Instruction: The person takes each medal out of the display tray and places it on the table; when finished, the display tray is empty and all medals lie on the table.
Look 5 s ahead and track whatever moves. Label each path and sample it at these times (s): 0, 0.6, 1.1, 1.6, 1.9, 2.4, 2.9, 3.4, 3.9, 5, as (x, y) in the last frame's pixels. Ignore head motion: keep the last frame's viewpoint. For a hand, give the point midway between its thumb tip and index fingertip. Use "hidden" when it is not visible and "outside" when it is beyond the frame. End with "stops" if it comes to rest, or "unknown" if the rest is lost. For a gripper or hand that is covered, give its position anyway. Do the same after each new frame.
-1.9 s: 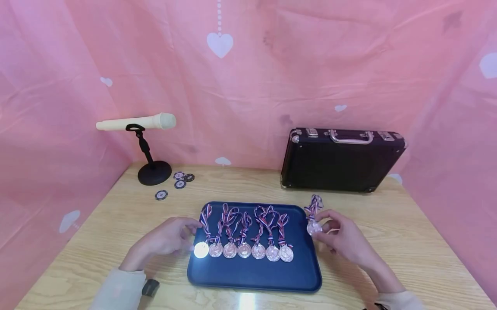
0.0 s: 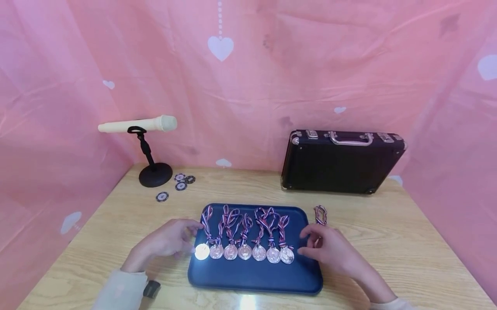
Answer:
medal with striped ribbon: (287, 255) (287, 255) (288, 253) (292, 247) (295, 238) (312, 222) (346, 226) (344, 240) (342, 244) hidden
right hand: (307, 245) (294, 258) (295, 256) (297, 248) (300, 238) (319, 222) (353, 227) (350, 240) (348, 245) (306, 245)

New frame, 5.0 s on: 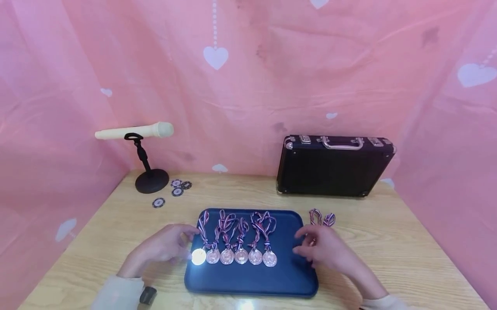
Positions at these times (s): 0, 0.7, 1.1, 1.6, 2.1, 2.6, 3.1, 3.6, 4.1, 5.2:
medal with striped ribbon: (269, 258) (273, 257) (282, 252) (285, 245) (293, 235) (302, 225) (331, 209) (353, 234) (350, 246) (347, 248)
right hand: (302, 247) (280, 260) (288, 254) (290, 247) (299, 236) (308, 226) (336, 210) (361, 233) (360, 245) (359, 244)

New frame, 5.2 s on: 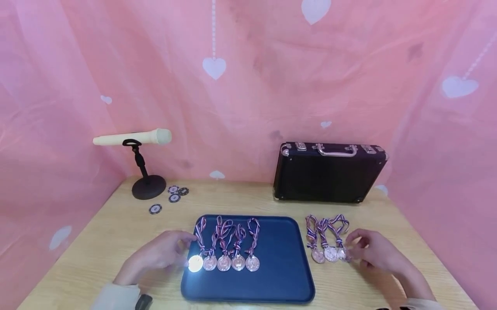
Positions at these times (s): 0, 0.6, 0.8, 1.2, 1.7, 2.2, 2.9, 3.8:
medal with striped ribbon: (252, 263) (252, 263) (252, 263) (253, 262) (258, 259) (267, 257) (272, 253) (292, 236)
right hand: (355, 249) (290, 243) (269, 253) (262, 261) (265, 262) (275, 258) (275, 251) (296, 233)

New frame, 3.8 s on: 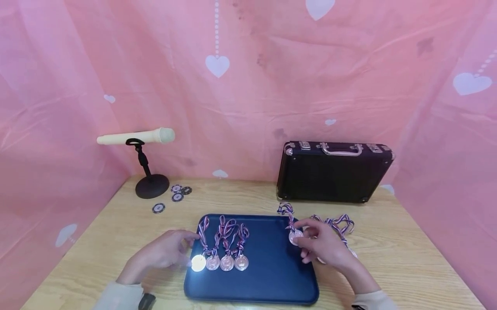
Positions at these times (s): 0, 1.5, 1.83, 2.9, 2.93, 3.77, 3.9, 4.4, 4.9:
medal with striped ribbon: (296, 237) (366, 250) (366, 254) (365, 256) stops
right hand: (300, 234) (373, 248) (372, 251) (370, 247) (368, 246) (278, 240) (266, 250) (248, 261) (258, 261)

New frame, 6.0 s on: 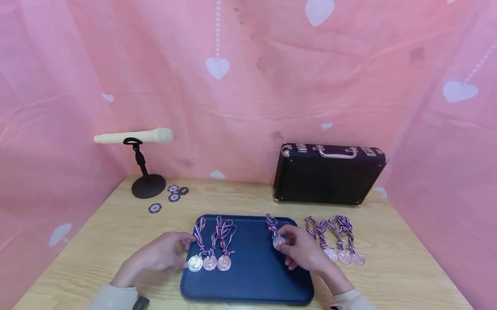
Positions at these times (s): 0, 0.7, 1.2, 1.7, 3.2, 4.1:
medal with striped ribbon: (279, 243) (351, 226) (370, 245) (370, 253) (370, 257) (370, 257)
right hand: (283, 243) (356, 223) (377, 242) (377, 250) (360, 238) (244, 259)

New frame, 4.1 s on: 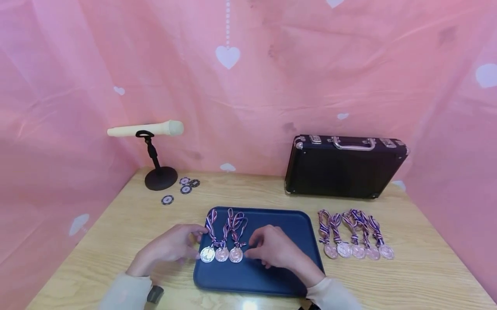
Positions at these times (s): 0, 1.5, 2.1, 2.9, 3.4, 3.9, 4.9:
medal with striped ribbon: (236, 255) (260, 247) (272, 237) (302, 224) (330, 220) (377, 223) (401, 250)
right hand: (255, 253) (267, 250) (277, 237) (308, 223) (337, 221) (385, 224) (407, 249)

